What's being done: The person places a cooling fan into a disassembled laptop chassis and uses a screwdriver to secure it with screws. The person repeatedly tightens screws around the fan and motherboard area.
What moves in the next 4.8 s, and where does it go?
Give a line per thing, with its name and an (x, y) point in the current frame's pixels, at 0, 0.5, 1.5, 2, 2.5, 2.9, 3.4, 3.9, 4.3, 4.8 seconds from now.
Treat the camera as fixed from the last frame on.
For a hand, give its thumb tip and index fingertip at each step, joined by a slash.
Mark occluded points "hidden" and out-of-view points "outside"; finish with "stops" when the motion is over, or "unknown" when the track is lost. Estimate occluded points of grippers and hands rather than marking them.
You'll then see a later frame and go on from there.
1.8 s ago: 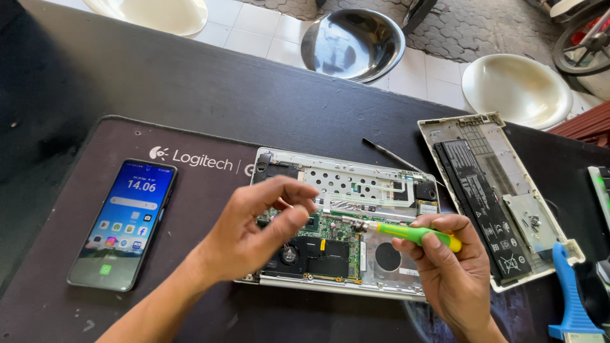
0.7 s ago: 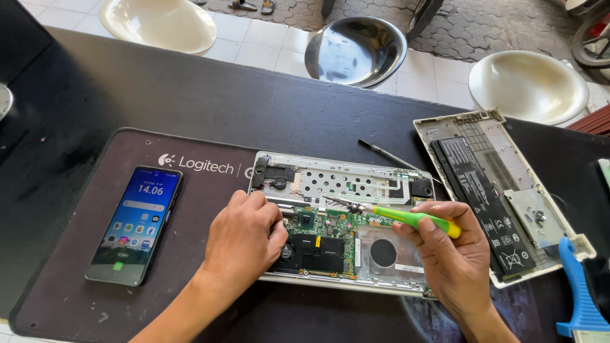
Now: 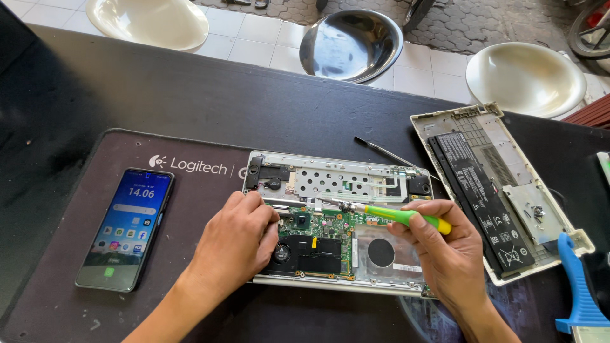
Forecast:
green and yellow screwdriver: (386, 212) (367, 208) (357, 211) (357, 211) (358, 210) (358, 209) (357, 210) stops
right hand: (420, 216)/(423, 209) (383, 221)/(393, 226) (371, 226)/(382, 230) (366, 229)/(375, 225) (367, 228)/(376, 226) (369, 227)/(375, 225) (368, 226)/(374, 223) (335, 250)/(321, 238) (308, 237)/(295, 229) (312, 233)/(295, 226)

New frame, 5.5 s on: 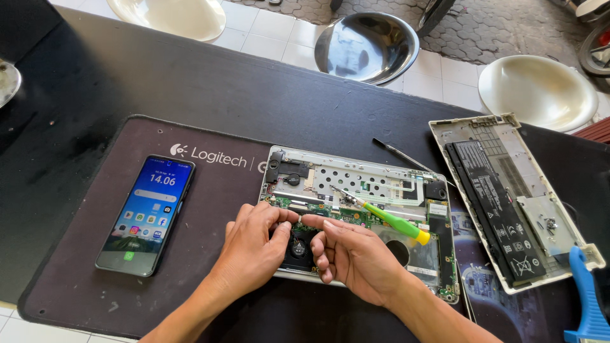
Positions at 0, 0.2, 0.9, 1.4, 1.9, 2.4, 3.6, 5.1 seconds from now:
green and yellow screwdriver: (379, 212) (379, 212) (379, 212) (379, 212) (379, 212) (380, 207) (413, 188) (400, 205)
left hand: (286, 231)/(295, 227) (287, 232)/(297, 226) (281, 224)/(291, 220) (283, 233)/(284, 228) (297, 249)/(306, 223) (304, 256)/(315, 244) (328, 187)/(323, 185) (340, 180)/(340, 177)
right hand: (329, 226)/(309, 221) (329, 226)/(309, 222) (377, 195)/(351, 185) (448, 201)/(441, 186) (410, 223)/(412, 206) (402, 227)/(402, 215) (442, 208)/(435, 199) (440, 224)/(428, 207)

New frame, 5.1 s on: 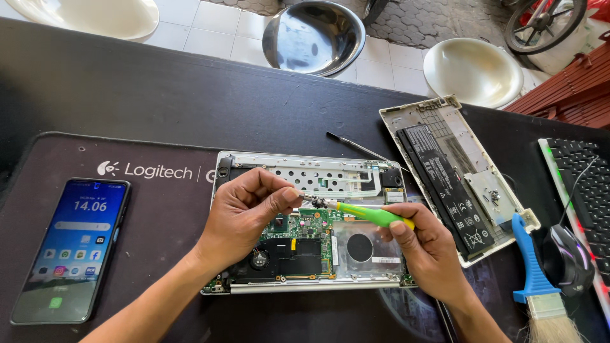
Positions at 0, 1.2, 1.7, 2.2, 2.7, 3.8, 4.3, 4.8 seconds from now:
green and yellow screwdriver: (356, 211) (373, 225) (376, 229) (330, 156) (346, 187) (381, 198) (376, 198) (364, 207)
left hand: (291, 191)/(293, 187) (304, 216)/(299, 223) (314, 242)/(303, 239) (271, 206)/(262, 206) (300, 236)/(292, 227) (290, 211)/(289, 214) stops
right hand: (397, 222)/(385, 205) (419, 229)/(407, 212) (381, 232)/(424, 196) (305, 163)/(417, 58) (332, 188)/(415, 102) (367, 203)/(423, 141) (361, 204)/(412, 144) (349, 213)/(392, 158)

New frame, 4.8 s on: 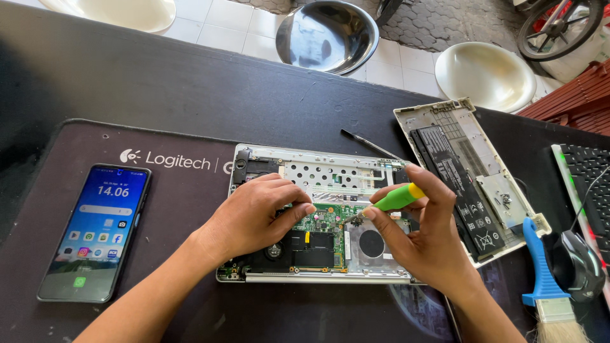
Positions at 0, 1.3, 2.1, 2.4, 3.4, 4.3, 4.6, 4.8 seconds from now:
green and yellow screwdriver: (382, 205) (368, 210) (367, 211) (367, 211) (372, 207) (372, 206) (371, 208) (371, 213)
right hand: (365, 210)/(412, 158) (380, 199)/(387, 188) (372, 199)/(378, 176) (375, 201)/(380, 178) (381, 211)/(384, 185) (382, 203)/(388, 177) (376, 201)/(383, 176) (376, 204)/(383, 184)

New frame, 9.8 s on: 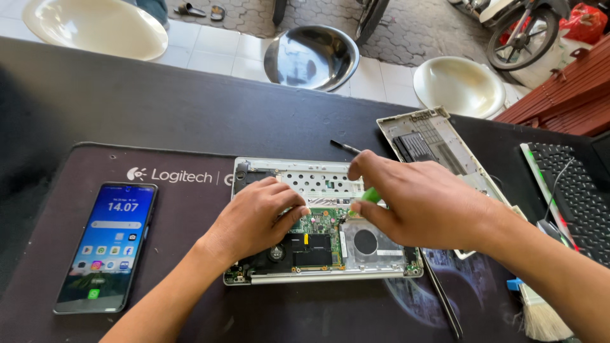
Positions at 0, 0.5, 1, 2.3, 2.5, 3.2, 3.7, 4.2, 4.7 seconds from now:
green and yellow screwdriver: (363, 202) (375, 184) (350, 187) (351, 204) (348, 202) (353, 196) (356, 198) (354, 199) (359, 206)
left hand: (297, 214)/(295, 215) (317, 221)/(323, 202) (300, 188)/(308, 181) (312, 189)/(321, 164) (309, 189)/(319, 163) (308, 193)/(324, 178) (313, 192)/(321, 187) (311, 186)/(320, 182) (315, 195)/(325, 181)
right hand: (364, 202)/(366, 186) (389, 185)/(391, 174) (369, 193)/(360, 185) (378, 197)/(358, 217) (374, 203)/(355, 206) (371, 208)/(368, 190) (370, 211)/(371, 194) (365, 213)/(368, 197) (360, 220)/(368, 201)

